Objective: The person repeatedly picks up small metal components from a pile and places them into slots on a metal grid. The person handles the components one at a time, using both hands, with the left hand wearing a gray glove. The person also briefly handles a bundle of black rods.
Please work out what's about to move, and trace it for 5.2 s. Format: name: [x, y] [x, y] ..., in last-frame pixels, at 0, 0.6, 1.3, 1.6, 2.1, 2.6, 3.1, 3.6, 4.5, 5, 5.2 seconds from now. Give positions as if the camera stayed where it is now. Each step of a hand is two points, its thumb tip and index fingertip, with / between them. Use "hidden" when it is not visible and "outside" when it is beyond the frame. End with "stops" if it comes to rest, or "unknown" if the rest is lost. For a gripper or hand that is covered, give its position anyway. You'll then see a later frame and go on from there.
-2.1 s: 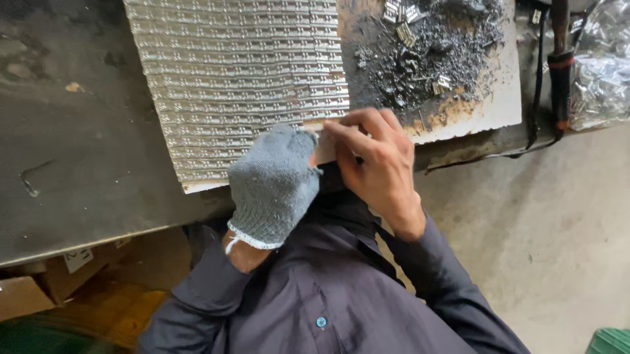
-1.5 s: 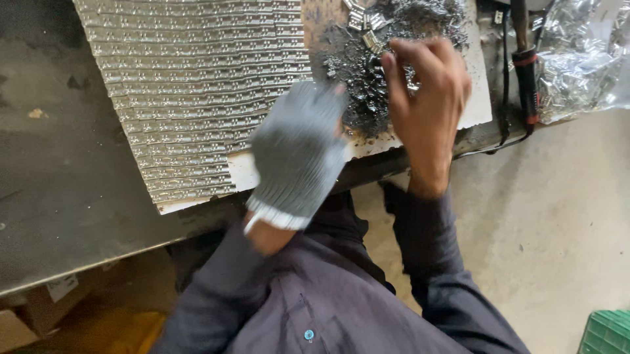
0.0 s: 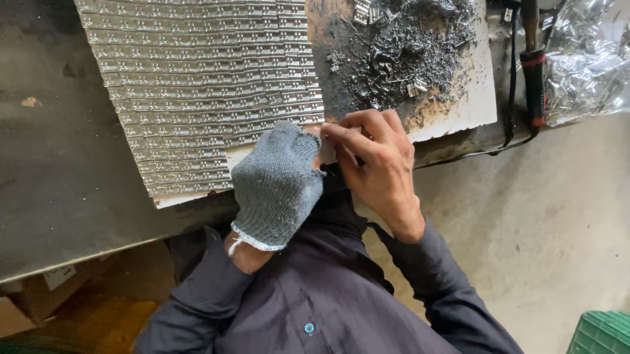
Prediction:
clear plastic bag of metal clips: [589, 67] [589, 67] [589, 67] [589, 67] [589, 67] [589, 67] [589, 67] [589, 67] [614, 33] [601, 45] [613, 42]
small silver metal clip: hidden hidden hidden hidden [366, 102] [371, 126] [251, 167] [244, 155] hidden hidden hidden
left hand: [315, 163]/[312, 140] [361, 104]/[363, 83] [406, 4]/outside [419, 74]/[417, 72] [360, 127]/[359, 108] [361, 165]/[368, 148] [250, 177]/[244, 166] [238, 172]/[231, 147] [287, 196]/[275, 177] [294, 194]/[284, 175] [296, 195]/[286, 175]
right hand: [340, 142]/[327, 123] [408, 124]/[421, 103] [443, 94]/[443, 80] [433, 109]/[439, 90] [437, 103]/[440, 93] [413, 123]/[412, 115] [283, 175]/[268, 164] [263, 162]/[252, 144] outside outside outside

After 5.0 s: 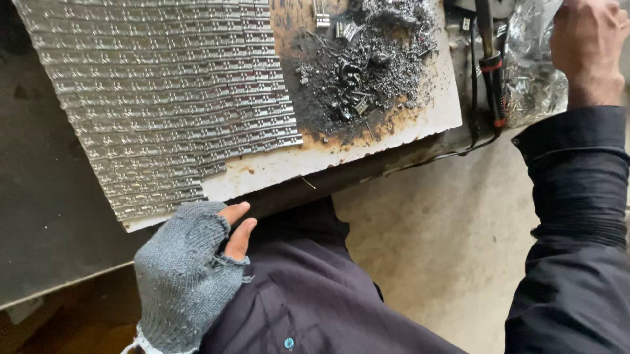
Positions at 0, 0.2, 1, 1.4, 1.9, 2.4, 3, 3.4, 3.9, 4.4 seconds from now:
clear plastic bag of metal clips: [537, 64] [544, 63] [520, 123] stops
small silver metal clip: hidden hidden [348, 153] [350, 154] [258, 192] [238, 179] hidden hidden hidden hidden
small silver metal clip: hidden hidden hidden hidden hidden [325, 159] [328, 158] [350, 161] [272, 191] [279, 186]
left hand: [251, 223]/[239, 204] [253, 223]/[241, 205] [326, 150]/[317, 140] [334, 161]/[339, 144] [252, 205]/[251, 194] [230, 189]/[219, 170] [312, 172]/[314, 161] [341, 156]/[338, 145] [272, 210]/[278, 193] [276, 209]/[274, 184]
right hand: [578, 9]/[575, 12] outside [393, 112]/[391, 105] [373, 155]/[378, 145] [285, 192]/[270, 180] [253, 180]/[250, 153] [348, 163]/[341, 145] [359, 156]/[360, 151] [307, 185]/[299, 180] [303, 187]/[288, 175]

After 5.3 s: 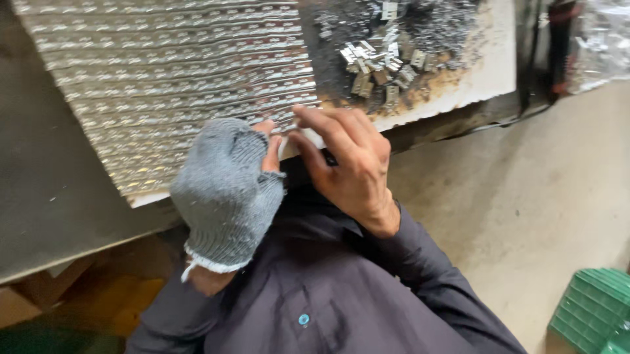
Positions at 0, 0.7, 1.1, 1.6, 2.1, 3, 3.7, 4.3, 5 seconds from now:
small silver metal clip: hidden [379, 92] [382, 95] [312, 148] [305, 124] hidden hidden hidden hidden
small silver metal clip: hidden hidden hidden hidden hidden [385, 117] [229, 170] [225, 162] hidden
left hand: [279, 137]/[270, 120] [368, 84]/[362, 70] [353, 108]/[356, 85] [303, 163]/[297, 159] [302, 153]/[293, 141] [372, 126]/[371, 110] [221, 189]/[220, 170] [219, 189]/[215, 164] [265, 153]/[257, 149]
right hand: [299, 135]/[304, 108] [389, 105]/[401, 97] [389, 106]/[396, 94] [331, 139]/[324, 124] [324, 135]/[316, 118] [385, 110]/[390, 107] [245, 171]/[226, 158] [252, 168]/[227, 159] [346, 110]/[347, 97]

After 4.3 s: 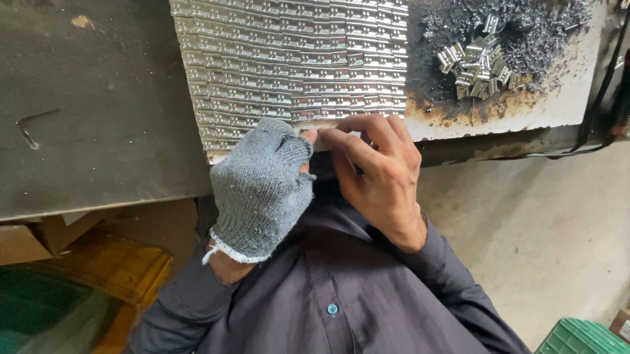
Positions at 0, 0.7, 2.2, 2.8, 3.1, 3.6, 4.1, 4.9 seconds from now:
small silver metal clip: hidden hidden hidden hidden hidden [481, 86] [394, 137] [367, 130]
left hand: [304, 157]/[312, 130] [367, 130]/[365, 124] [344, 153]/[332, 140] [321, 153]/[331, 117] [352, 137]/[358, 119] [439, 67]/[444, 56] [366, 156]/[372, 136] [349, 157]/[362, 120]
right hand: [337, 144]/[325, 128] [444, 110]/[453, 97] [366, 145]/[357, 129] [350, 142]/[352, 125] [396, 133]/[404, 114] [492, 96]/[508, 76] [406, 145]/[406, 135] [370, 141]/[381, 117]

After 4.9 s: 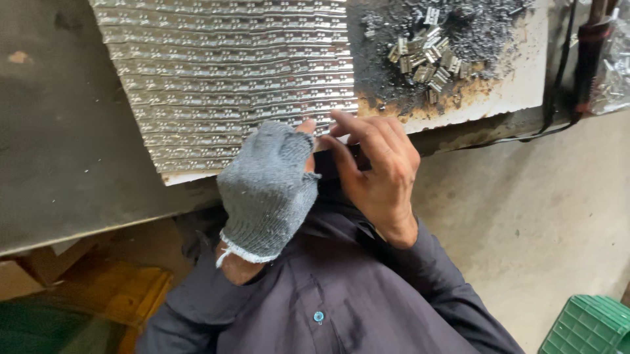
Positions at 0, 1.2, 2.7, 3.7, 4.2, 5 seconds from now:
small silver metal clip: hidden hidden [433, 91] [293, 207] [287, 212] [272, 150]
left hand: [309, 157]/[313, 119] [336, 170]/[334, 161] [403, 74]/[400, 65] [284, 211]/[284, 190] [274, 217]/[281, 190] [260, 183]/[265, 150]
right hand: [329, 139]/[333, 114] [352, 198]/[345, 183] [432, 97]/[445, 87] [305, 217]/[306, 211] [303, 210]/[299, 208] [290, 154]/[278, 142]

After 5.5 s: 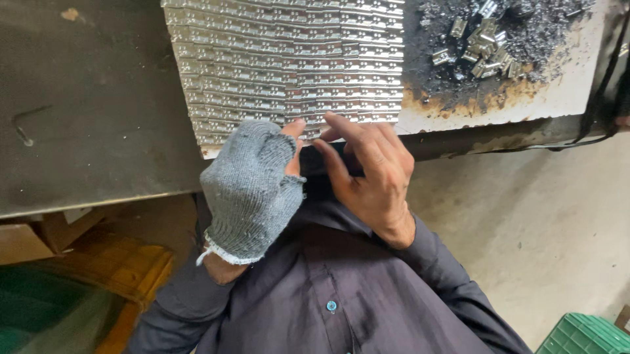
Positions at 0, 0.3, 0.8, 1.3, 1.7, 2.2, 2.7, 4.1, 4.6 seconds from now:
small silver metal clip: hidden hidden hidden [388, 170] [337, 131] [343, 124] hidden hidden hidden
small silver metal clip: hidden hidden hidden hidden hidden hidden [479, 83] [366, 129] hidden
left hand: [297, 147]/[301, 120] [305, 151]/[302, 117] [449, 76]/[443, 74] [389, 178]/[397, 155] [324, 150]/[332, 128] [325, 157]/[337, 119] [472, 60]/[470, 51] [347, 158]/[361, 124] [406, 138]/[412, 117]
right hand: [319, 140]/[330, 113] [324, 143]/[334, 115] [486, 80]/[494, 72] [429, 145]/[429, 127] [351, 137]/[344, 123] [356, 143]/[347, 125] [479, 77]/[488, 76] [380, 144]/[373, 126] [480, 90]/[484, 73]

